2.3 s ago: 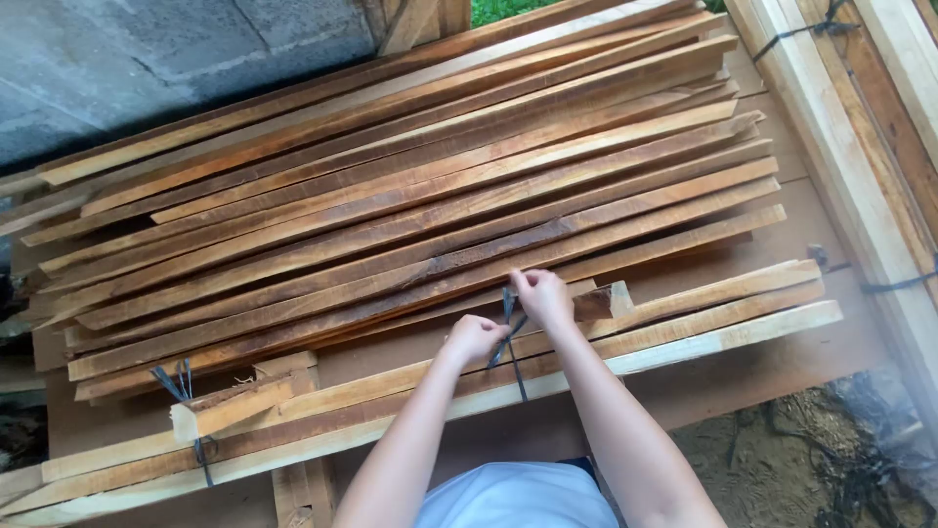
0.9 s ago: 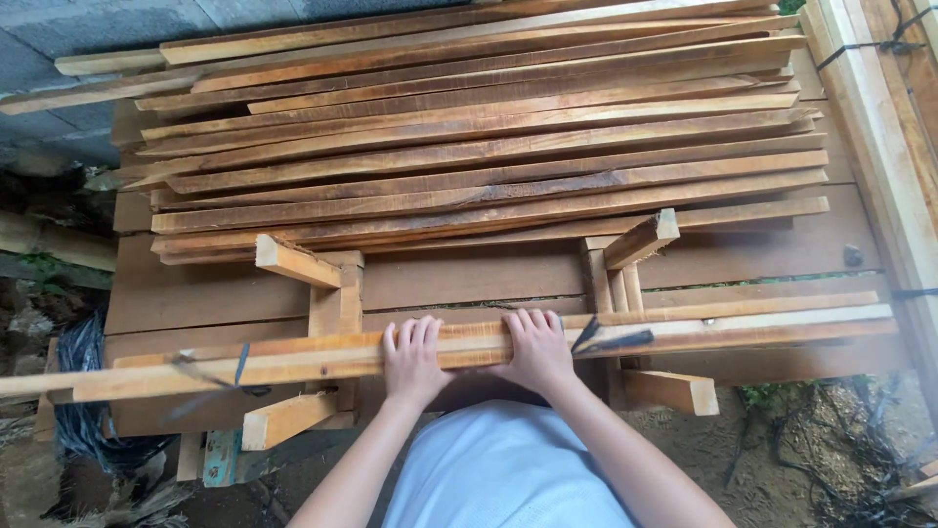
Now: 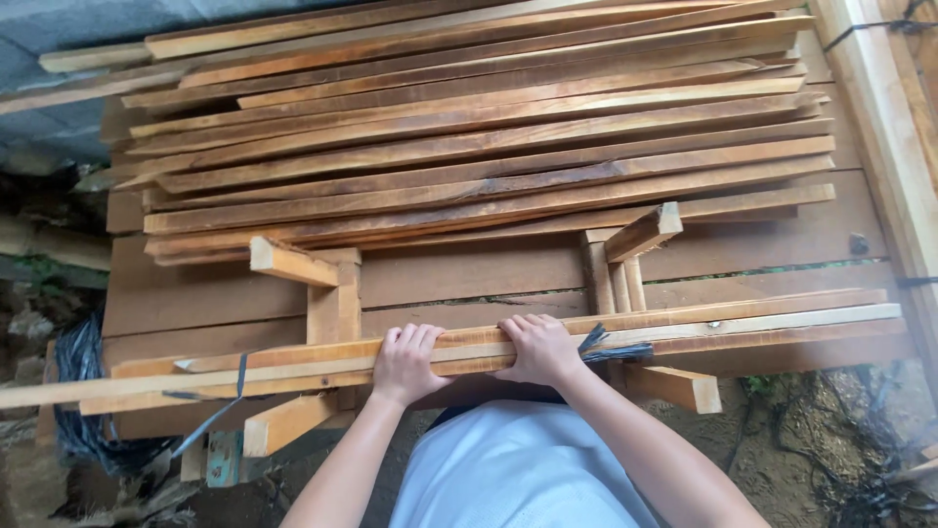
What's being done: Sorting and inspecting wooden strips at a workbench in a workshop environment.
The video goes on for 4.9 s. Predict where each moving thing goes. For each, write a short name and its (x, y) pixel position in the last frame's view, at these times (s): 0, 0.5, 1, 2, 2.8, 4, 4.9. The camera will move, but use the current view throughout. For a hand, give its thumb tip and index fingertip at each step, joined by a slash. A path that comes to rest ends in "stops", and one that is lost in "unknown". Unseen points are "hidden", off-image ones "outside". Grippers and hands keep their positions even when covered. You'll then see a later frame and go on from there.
bundle of wooden strips tied with black twine: (462, 353) (468, 351) (432, 365) (424, 354) (393, 354) (463, 345) (440, 318)
left hand: (453, 370)/(442, 333) (454, 371)/(444, 329) (427, 391)/(424, 418) (299, 356)/(331, 374) (319, 362)/(354, 346) (413, 339)/(420, 363) (404, 301)/(439, 327)
right hand: (500, 374)/(503, 326) (504, 372)/(506, 324) (460, 352)/(492, 336) (427, 346)/(442, 330) (351, 348)/(375, 336) (483, 359)/(489, 317) (488, 358)/(483, 279)

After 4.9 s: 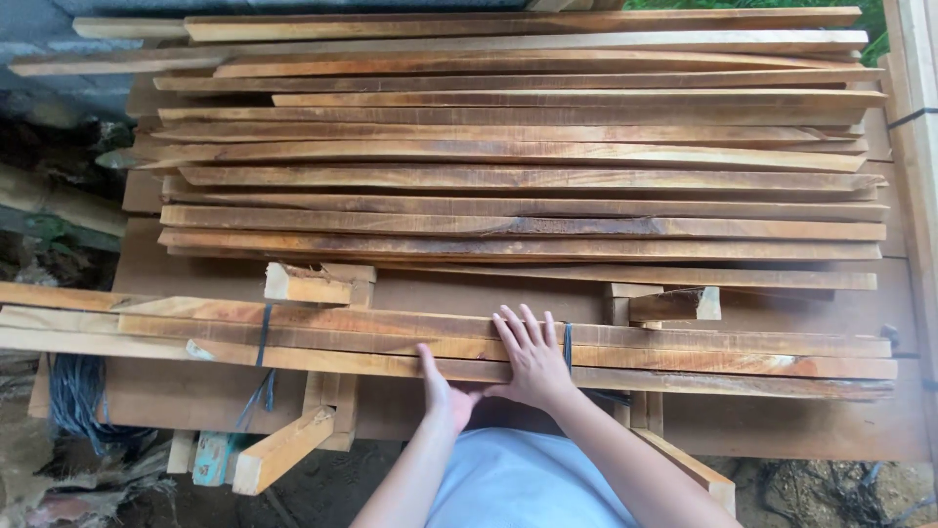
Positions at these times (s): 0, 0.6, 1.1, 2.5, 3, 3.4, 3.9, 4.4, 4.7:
bundle of wooden strips tied with black twine: (447, 349) (476, 331) (493, 339) (421, 341) (397, 325) (408, 324) (411, 329) (429, 359) (425, 391)
left hand: (413, 330)/(445, 353) (617, 316)/(584, 313) (618, 309)/(585, 320) (341, 387)/(374, 377) (326, 357)/(360, 345) (297, 336)/(337, 332) (306, 346)/(338, 351) (348, 380)/(383, 379) (363, 391)/(380, 383)
right hand: (490, 399)/(497, 317) (633, 330)/(598, 351) (660, 327)/(623, 336) (411, 353)/(419, 326) (354, 316)/(391, 311) (370, 317)/(396, 308) (462, 307)/(491, 300) (459, 366)/(507, 334) (473, 418)/(477, 364)

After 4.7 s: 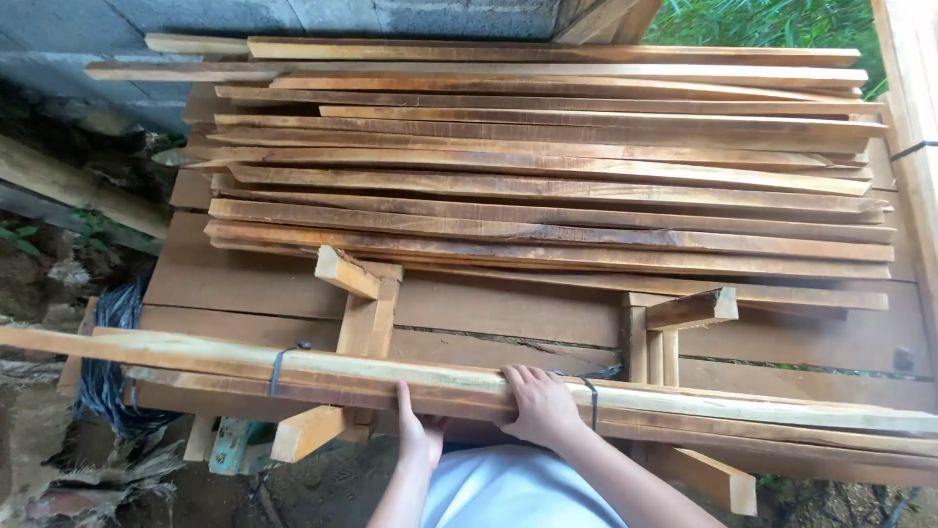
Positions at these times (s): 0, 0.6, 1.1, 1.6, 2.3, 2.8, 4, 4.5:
bundle of wooden strips tied with black twine: (454, 393) (474, 384) (520, 382) (515, 388) (450, 369) (444, 373) (468, 343) (467, 336)
left hand: (396, 387)/(408, 388) (445, 382)/(457, 399) (591, 432)/(594, 363) (598, 426)/(591, 381) (395, 317)/(398, 330) (389, 334)/(397, 339) (385, 324)/(415, 344) (423, 327)/(453, 348)
right hand: (501, 420)/(506, 367) (510, 422)/(530, 368) (601, 361)/(604, 378) (621, 353)/(616, 378) (400, 348)/(420, 354) (447, 346)/(462, 356) (475, 320)/(498, 326) (507, 320)/(538, 333)

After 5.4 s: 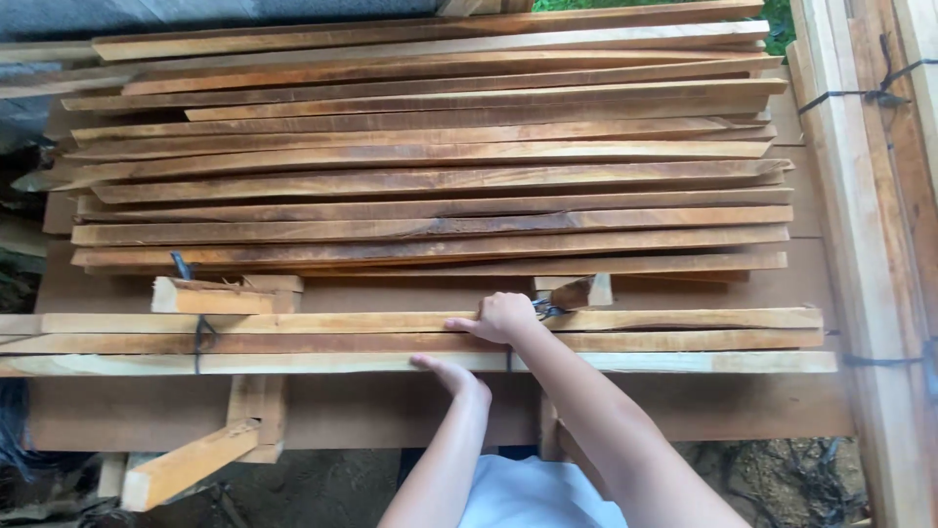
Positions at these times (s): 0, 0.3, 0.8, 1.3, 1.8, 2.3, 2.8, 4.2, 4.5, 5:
bundle of wooden strips tied with black twine: (396, 342) (389, 357) (355, 337) (308, 335) (304, 337) (302, 316) (280, 320) (348, 343) (355, 343) (339, 354)
left hand: (407, 346)/(429, 359) (420, 325)/(433, 344) (297, 347)/(322, 361) (212, 309)/(272, 325) (288, 447)/(305, 453) (67, 332)/(130, 344) (54, 324)/(122, 340) (257, 357)/(306, 359) (264, 361)/(312, 366) (238, 385)/(282, 385)
right hand: (445, 325)/(489, 325) (458, 319)/(497, 318) (370, 319)/(408, 314) (318, 309)/(348, 289) (257, 366)/(243, 332) (107, 324)/(177, 289) (111, 325)/(187, 316) (368, 338)/(412, 316) (373, 339)/(409, 315) (357, 362)/(402, 327)

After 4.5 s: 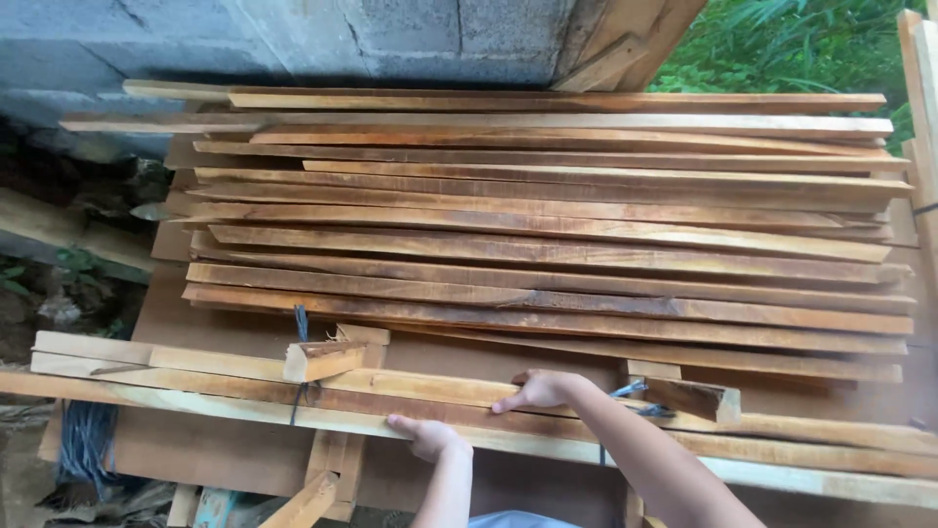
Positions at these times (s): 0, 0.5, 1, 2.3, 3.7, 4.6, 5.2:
bundle of wooden strips tied with black twine: (469, 411) (464, 432) (497, 516) outside outside outside outside
left hand: (387, 424)/(419, 428) (371, 452)/(396, 448) (359, 517)/(396, 467) outside outside outside outside
right hand: (495, 412)/(516, 384) (494, 441)/(527, 403) outside/(607, 474) outside outside outside outside

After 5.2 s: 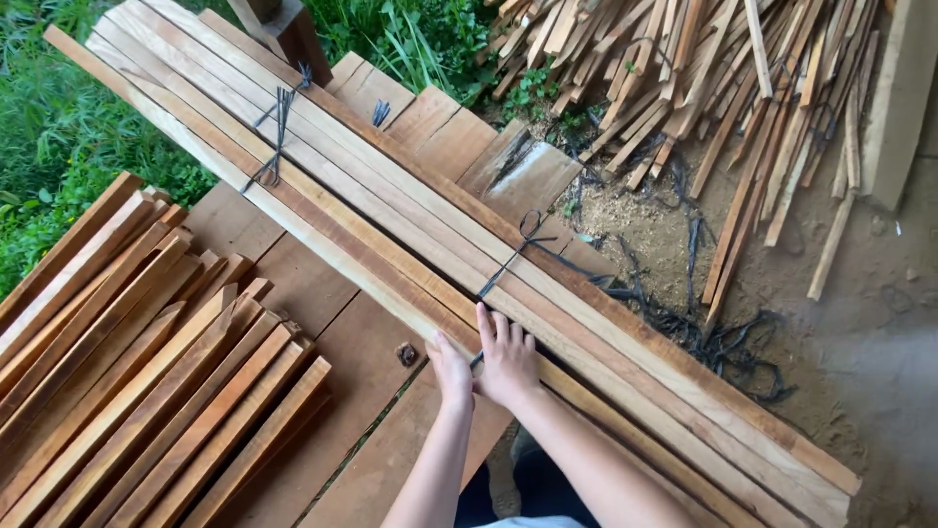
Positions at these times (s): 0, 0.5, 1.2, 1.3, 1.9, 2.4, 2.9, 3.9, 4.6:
bundle of wooden strips tied with black twine: (410, 293) (415, 304) (407, 303) (409, 295) (419, 301) (461, 337) stops
left hand: (435, 321)/(425, 330) (441, 335)/(413, 341) (459, 315)/(429, 285) (457, 305)/(427, 274) (457, 323)/(434, 284) (424, 372)/(392, 337) (346, 501)/(299, 477) outside outside
right hand: (477, 378)/(483, 306) (470, 394)/(475, 332) (453, 376)/(467, 305) (447, 364)/(470, 295) (451, 345)/(472, 289) (437, 383)/(455, 328) (366, 524)/(369, 453) outside outside

